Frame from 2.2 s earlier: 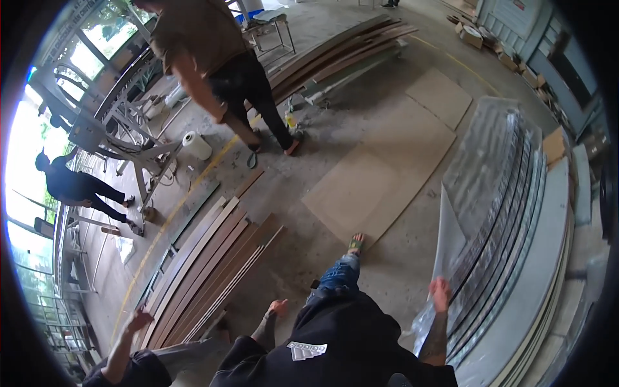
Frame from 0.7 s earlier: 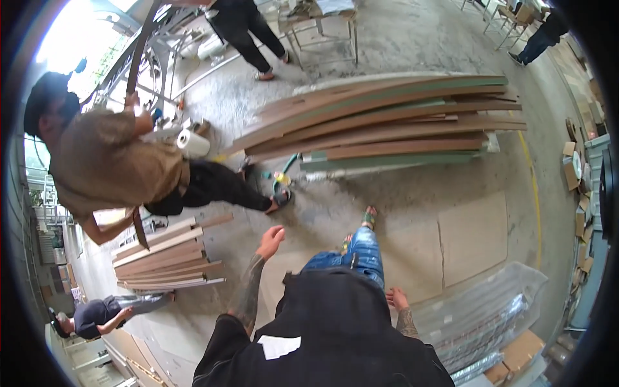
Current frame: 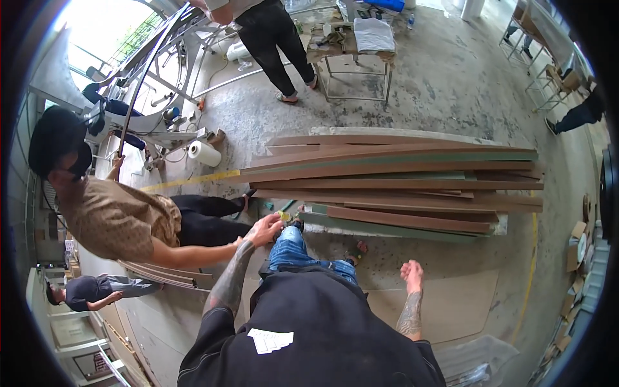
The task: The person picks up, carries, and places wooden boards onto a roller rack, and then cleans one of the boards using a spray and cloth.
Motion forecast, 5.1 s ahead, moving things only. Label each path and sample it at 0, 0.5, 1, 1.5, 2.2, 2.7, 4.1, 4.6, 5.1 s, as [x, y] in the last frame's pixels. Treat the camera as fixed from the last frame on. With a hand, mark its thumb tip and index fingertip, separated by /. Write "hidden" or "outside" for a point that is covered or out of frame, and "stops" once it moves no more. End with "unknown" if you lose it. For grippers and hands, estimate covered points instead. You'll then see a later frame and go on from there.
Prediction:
olive-green cleaning cloth: [334, 40] [334, 40] [334, 40] [337, 16] [247, 241] [194, 311] [142, 357] [127, 346] [102, 324]
left hand: [281, 223]/[279, 217] [312, 76]/[312, 73] [346, 57]/[341, 51] [333, 17]/[338, 14] [211, 225]/[230, 211] [178, 332]/[176, 320] [140, 360]/[139, 359] [130, 351]/[130, 350] [105, 325]/[106, 324]
right hand: [413, 260]/[408, 262] [355, 279]/[349, 277] [373, 255]/[369, 255] [374, 266]/[372, 266] [268, 220]/[264, 210] [198, 303]/[203, 302] [139, 353]/[143, 352] [124, 343]/[125, 342] [99, 321]/[97, 321]

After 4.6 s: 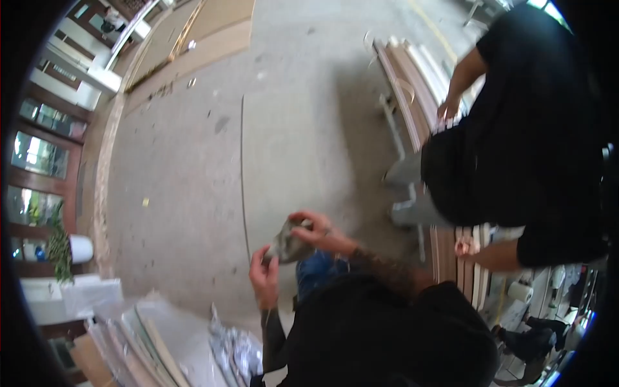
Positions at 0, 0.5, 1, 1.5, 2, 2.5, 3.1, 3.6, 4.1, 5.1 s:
olive-green cleaning cloth: [288, 243] [276, 46] outside outside outside outside outside outside outside outside
left hand: [274, 260]/[268, 247] [275, 61]/[273, 55] outside outside outside outside outside outside outside outside
right hand: [294, 232]/[289, 219] [295, 40]/[284, 26] outside outside outside outside outside outside outside outside

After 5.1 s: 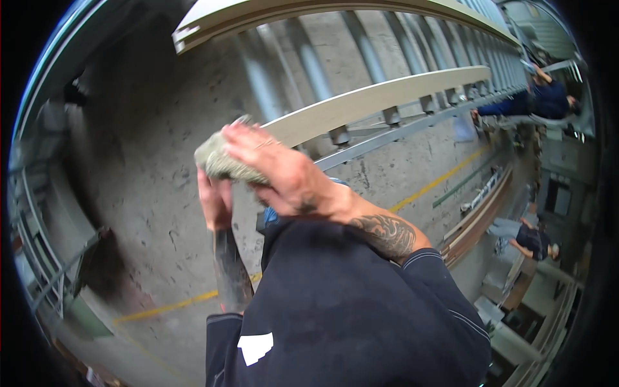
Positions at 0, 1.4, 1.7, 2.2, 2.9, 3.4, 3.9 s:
olive-green cleaning cloth: [224, 158] [482, 66] [481, 75] [472, 75] [478, 75] [468, 72] [465, 70]
left hand: [198, 168]/[207, 144] [354, 120]/[316, 93] [418, 104]/[409, 69] [406, 104]/[405, 74] [408, 104]/[407, 73] stops
right hand: [257, 182]/[231, 142] [488, 73]/[489, 68] [478, 83]/[481, 77] [471, 86]/[475, 78] [475, 83]/[479, 77] [469, 80]/[471, 74] [468, 74]/[470, 70]

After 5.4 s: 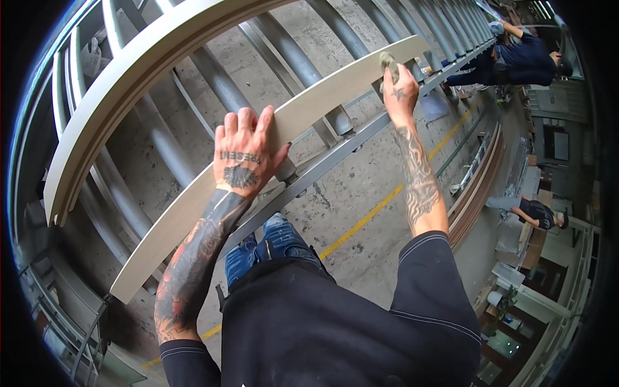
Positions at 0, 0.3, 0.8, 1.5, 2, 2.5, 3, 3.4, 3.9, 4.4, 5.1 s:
olive-green cleaning cloth: [389, 65] [364, 73] [382, 60] [358, 65] [388, 62] [375, 67] [376, 64] [379, 69] [375, 74] [366, 73] [376, 80]
left hand: [281, 148]/[270, 108] [272, 153]/[266, 112] [271, 151]/[264, 111] [265, 156]/[260, 116] [274, 151]/[269, 111] [272, 153]/[268, 111] [272, 151]/[269, 112] [272, 148]/[268, 109] stops
right hand: [385, 73]/[389, 66] [367, 85]/[369, 74] [386, 83]/[383, 58] [354, 79]/[357, 67] [384, 60]/[391, 56] [371, 79]/[376, 65] [375, 73]/[376, 66] [376, 66]/[378, 61] [373, 66]/[377, 64] [368, 73]/[373, 72] [371, 64]/[375, 61]

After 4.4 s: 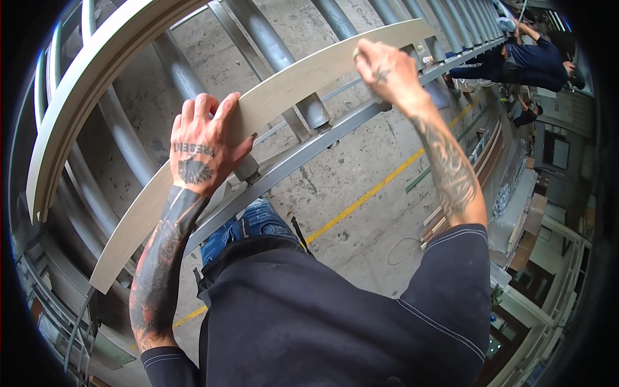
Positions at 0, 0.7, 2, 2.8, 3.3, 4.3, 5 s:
olive-green cleaning cloth: [359, 55] [370, 65] [362, 41] [323, 60] [136, 218] [105, 281] [108, 298]
left hand: [241, 137]/[237, 93] [241, 136]/[233, 95] [248, 132]/[238, 93] [82, 274]/[86, 259] [87, 273]/[97, 256] [89, 275]/[100, 253] [90, 305]/[92, 274]
right hand: [360, 56]/[367, 55] [365, 45]/[371, 43] [359, 43]/[362, 42] [322, 64]/[323, 48] [133, 223]/[130, 221] [99, 276]/[96, 271] [101, 305]/[98, 301]

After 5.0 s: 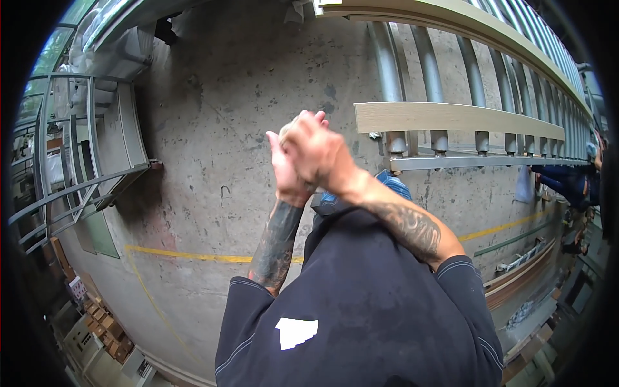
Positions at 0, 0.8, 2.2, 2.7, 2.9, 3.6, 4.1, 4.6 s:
olive-green cleaning cloth: [403, 136] [412, 154] [460, 359] [468, 367] [473, 364] [489, 365] [508, 354] [524, 337]
left hand: [264, 132]/[308, 110] [396, 146]/[400, 127] [462, 360]/[464, 362] [476, 362]/[477, 364] [477, 363]/[478, 363] [495, 362]/[496, 362] [512, 352]/[513, 352] [527, 337]/[529, 333]
right hand: [291, 145]/[293, 138] [419, 187]/[434, 162] [457, 355]/[458, 359] [462, 373]/[464, 366] [467, 369]/[469, 363] [484, 368]/[484, 367] [506, 355]/[507, 356] [522, 339]/[522, 335]

